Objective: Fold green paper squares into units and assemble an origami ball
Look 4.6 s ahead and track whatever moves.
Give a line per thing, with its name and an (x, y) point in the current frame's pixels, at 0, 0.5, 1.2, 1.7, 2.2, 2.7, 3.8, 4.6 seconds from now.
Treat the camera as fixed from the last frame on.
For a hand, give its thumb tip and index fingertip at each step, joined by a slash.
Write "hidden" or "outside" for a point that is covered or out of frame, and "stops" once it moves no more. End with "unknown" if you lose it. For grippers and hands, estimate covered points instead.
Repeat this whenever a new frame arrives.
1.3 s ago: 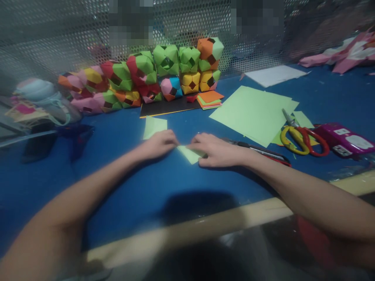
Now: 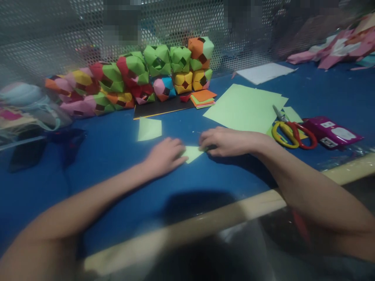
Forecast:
small light green paper square: (192, 153) (192, 152) (192, 152) (190, 156) (188, 153) (189, 152) (184, 142) (185, 147)
left hand: (188, 158)/(183, 155) (188, 158)/(186, 155) (187, 160)/(183, 159) (186, 160)/(181, 159) (184, 160)/(171, 156) (185, 153)/(181, 152) (175, 139)/(171, 133) (174, 145)/(177, 141)
right hand: (210, 152)/(201, 155) (206, 143)/(197, 146) (210, 141)/(211, 151) (195, 149)/(187, 154) (210, 147)/(208, 156) (193, 157)/(191, 149) (187, 137)/(188, 143) (192, 142)/(196, 145)

